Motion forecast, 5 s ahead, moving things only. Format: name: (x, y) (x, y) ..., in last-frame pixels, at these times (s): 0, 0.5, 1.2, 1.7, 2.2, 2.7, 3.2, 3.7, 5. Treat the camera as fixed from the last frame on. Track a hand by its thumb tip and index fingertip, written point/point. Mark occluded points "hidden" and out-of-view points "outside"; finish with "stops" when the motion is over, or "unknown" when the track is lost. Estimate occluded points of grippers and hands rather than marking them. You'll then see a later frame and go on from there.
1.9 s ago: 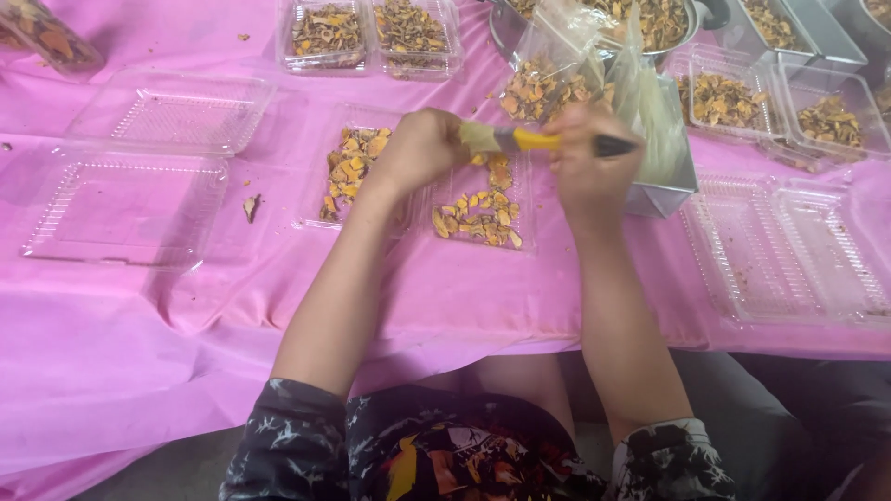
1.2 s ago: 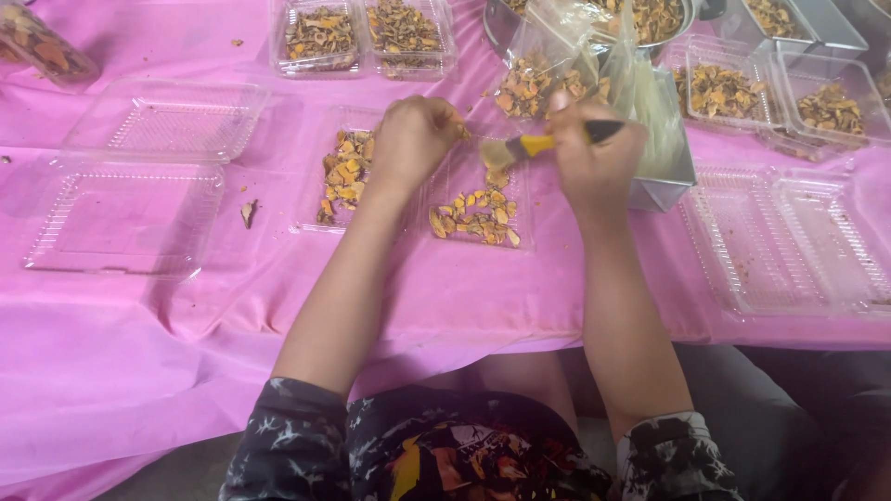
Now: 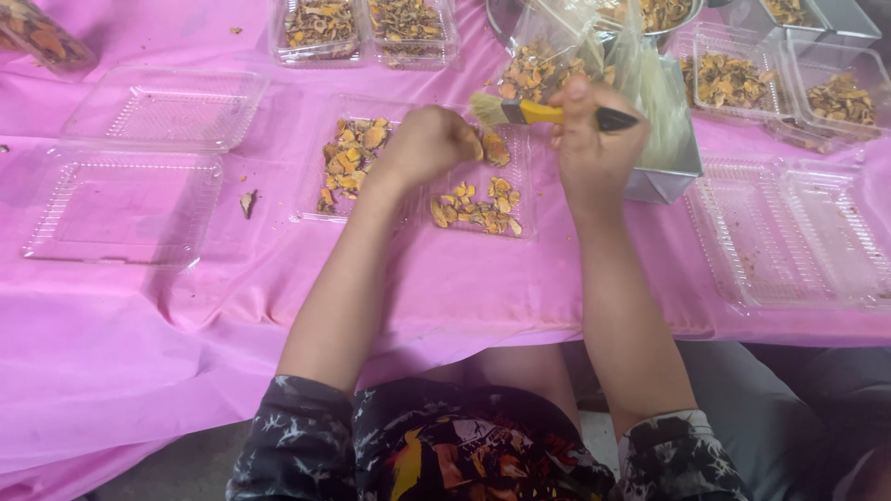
yellow and black paintbrush: (548, 114) (535, 130) (572, 118) (545, 129) (558, 123) (557, 124) (556, 116) (532, 134) (537, 177)
brown-edged turmeric slice: (473, 143) (454, 116) hidden hidden hidden hidden hidden hidden hidden
left hand: (472, 151)/(476, 160) (454, 122)/(466, 125) (473, 175)/(463, 168) (456, 134)/(467, 146) (446, 117)/(453, 130) (444, 198)/(446, 196) (446, 137)/(451, 131) (433, 127)/(446, 123) (449, 125)/(456, 115)
right hand: (577, 88)/(550, 105) (552, 86)/(544, 122) (604, 63)/(578, 103) (560, 82)/(541, 119) (574, 72)/(559, 122) (566, 75)/(576, 138) (598, 83)/(559, 102) (533, 91)/(560, 148) (548, 156)/(544, 173)

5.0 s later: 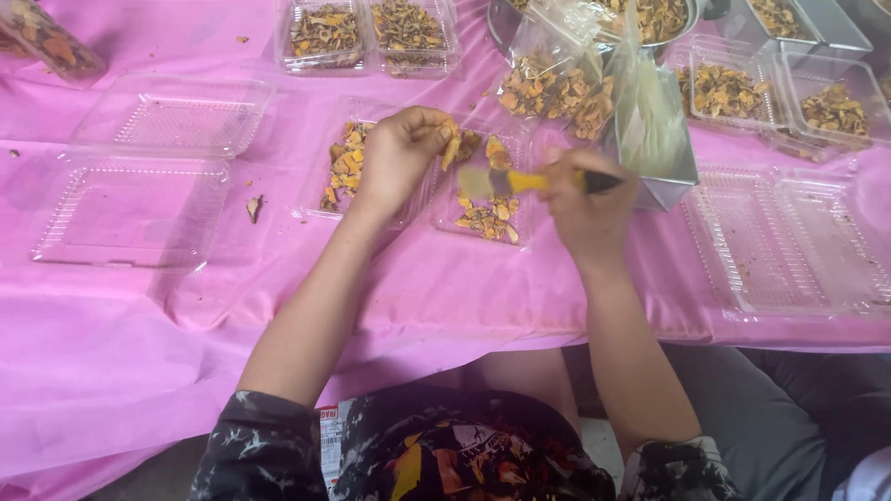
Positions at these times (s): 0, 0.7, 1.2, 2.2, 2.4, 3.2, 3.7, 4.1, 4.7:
yellow and black paintbrush: (536, 182) (549, 175) (564, 172) (557, 179) (564, 172) (547, 167) (570, 168) (568, 167) (540, 193)
long turmeric slice: (451, 146) (459, 124) hidden hidden hidden hidden hidden hidden hidden
left hand: (450, 132)/(456, 123) (460, 127)/(462, 115) (466, 197)/(460, 192) (449, 140)/(453, 138) (471, 171)/(464, 169) (465, 138)/(476, 120) (473, 181)/(468, 174) (464, 207)/(467, 206) (457, 152)/(467, 120)
right hand: (546, 163)/(542, 178) (568, 139)/(553, 160) (590, 139)/(572, 160) (577, 149)/(562, 175) (589, 142)/(571, 163) (575, 158)/(564, 164) (602, 142)/(577, 161) (599, 141)/(577, 159) (550, 159)/(544, 179)

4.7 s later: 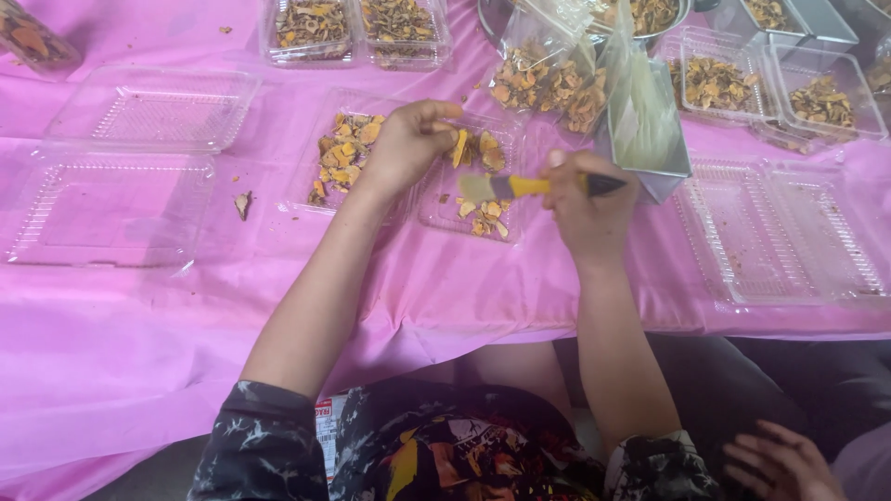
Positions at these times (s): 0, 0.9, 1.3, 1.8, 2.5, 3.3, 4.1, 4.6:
yellow and black paintbrush: (537, 186) (557, 161) (557, 170) (564, 162) (541, 164) (561, 162) (549, 174) (574, 160)
pale oval turmeric slice: hidden hidden hidden hidden hidden hidden (453, 107) (444, 136)
left hand: (453, 145)/(462, 112) (462, 135)/(468, 129) (438, 132)/(437, 132) (460, 187)/(462, 188) (471, 123)/(486, 117) (466, 204)/(465, 204) (445, 109)/(450, 91) (487, 215)/(483, 211)
right hand: (547, 152)/(542, 172) (597, 151)/(572, 158) (584, 143)/(567, 172) (596, 134)/(573, 154) (568, 158)/(553, 163) (587, 137)/(570, 158) (577, 144)/(555, 166) (616, 136)/(586, 155)

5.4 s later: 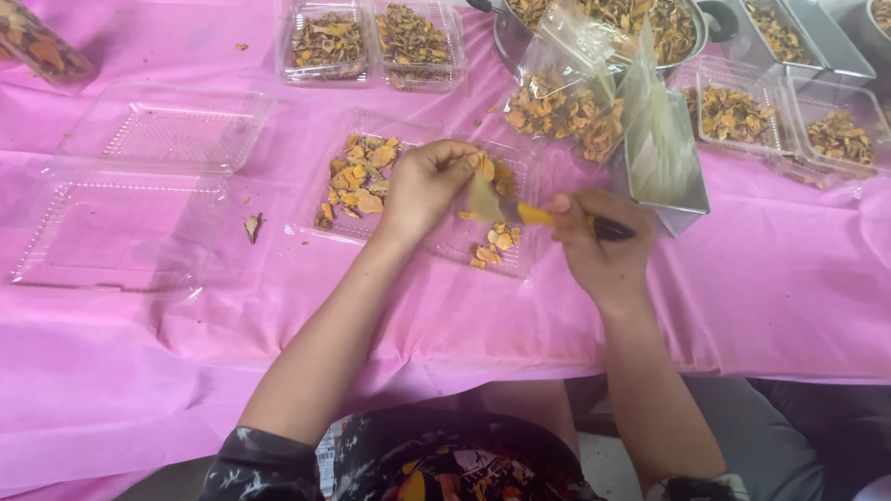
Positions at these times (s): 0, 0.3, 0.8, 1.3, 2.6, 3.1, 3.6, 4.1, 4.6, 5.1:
yellow and black paintbrush: (543, 217) (542, 193) (560, 188) (573, 199) (600, 164) (607, 149) (590, 164) (563, 153) (535, 166) (557, 166)
orange turmeric slice: (486, 167) (464, 150) (472, 155) hidden hidden hidden hidden hidden hidden hidden
left hand: (479, 161)/(485, 154) (466, 153)/(478, 142) (471, 146)/(476, 138) (493, 184)/(492, 183) (459, 253)/(472, 244) (462, 130)/(482, 150) (459, 177)/(459, 183) (474, 134)/(483, 116) (466, 167)/(468, 148) (479, 203)/(472, 204)
right hand: (551, 188)/(551, 222) (553, 181)/(554, 205) (574, 181)/(579, 200) (595, 194)/(581, 218) (642, 137)/(615, 160) (645, 114)/(624, 151) (611, 140)/(601, 163) (600, 156)/(572, 157) (535, 166)/(537, 171) (567, 155)/(561, 172)

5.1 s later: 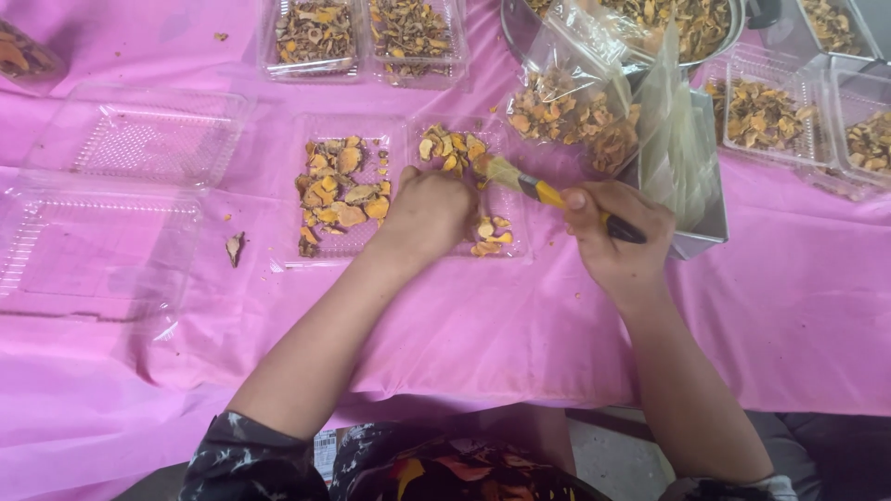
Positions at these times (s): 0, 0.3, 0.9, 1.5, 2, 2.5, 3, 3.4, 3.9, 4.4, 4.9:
yellow and black paintbrush: (557, 198) (548, 217) (561, 193) (580, 187) (542, 213) (587, 185) (589, 186) (553, 218) (588, 193) (561, 216) (532, 206)
bright yellow turmeric slice: hidden hidden hidden (489, 192) (460, 121) hidden hidden hidden hidden hidden hidden
pale turmeric slice: hidden hidden hidden hidden hidden hidden (497, 198) (476, 151) hidden hidden hidden
dried turmeric slice: hidden hidden hidden hidden hidden hidden hidden hidden hidden (483, 175) (457, 142)
left hand: (475, 215)/(468, 214) (470, 158)/(468, 126) (451, 132)/(455, 128) (476, 187)/(484, 193) (453, 126)/(455, 119) (488, 237)/(475, 224) (489, 201)/(500, 198) (486, 152)/(493, 141) (494, 245)/(487, 232) (475, 180)/(475, 177) (450, 148)/(447, 143)
right hand: (568, 187)/(561, 203) (561, 195)/(558, 223) (575, 180)/(570, 200) (604, 170)/(589, 183) (546, 196)/(545, 208) (613, 164)/(591, 175) (623, 170)/(595, 178) (553, 196)/(557, 217) (612, 167)/(594, 184) (584, 212)/(585, 203) (536, 195)/(537, 204)

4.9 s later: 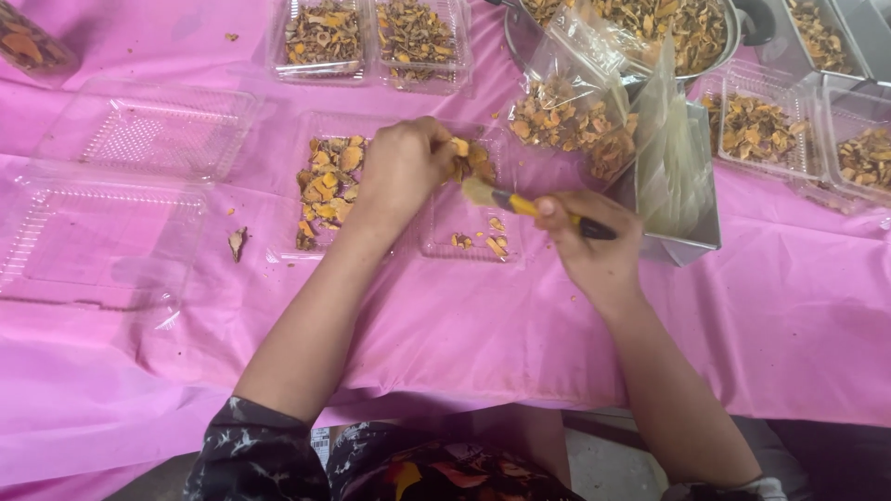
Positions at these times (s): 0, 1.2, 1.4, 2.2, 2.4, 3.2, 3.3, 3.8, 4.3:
yellow and black paintbrush: (532, 207) (569, 182) (569, 193) (571, 201) (572, 198) (532, 222) (540, 213) (553, 209) (553, 207)
left hand: (453, 152)/(450, 147) (485, 164)/(489, 150) (476, 163)/(481, 153) (474, 224)/(476, 217) (465, 214)/(468, 212) (461, 154)/(470, 145) (445, 140)/(454, 140) (419, 199)/(425, 196) (453, 223)/(453, 218)
right hand: (537, 197)/(537, 206) (614, 183)/(587, 181) (601, 182)/(575, 190) (590, 176)/(574, 194) (598, 179)/(578, 194) (539, 209)/(538, 222) (548, 200)/(543, 215) (564, 189)/(556, 198) (564, 189)/(557, 206)

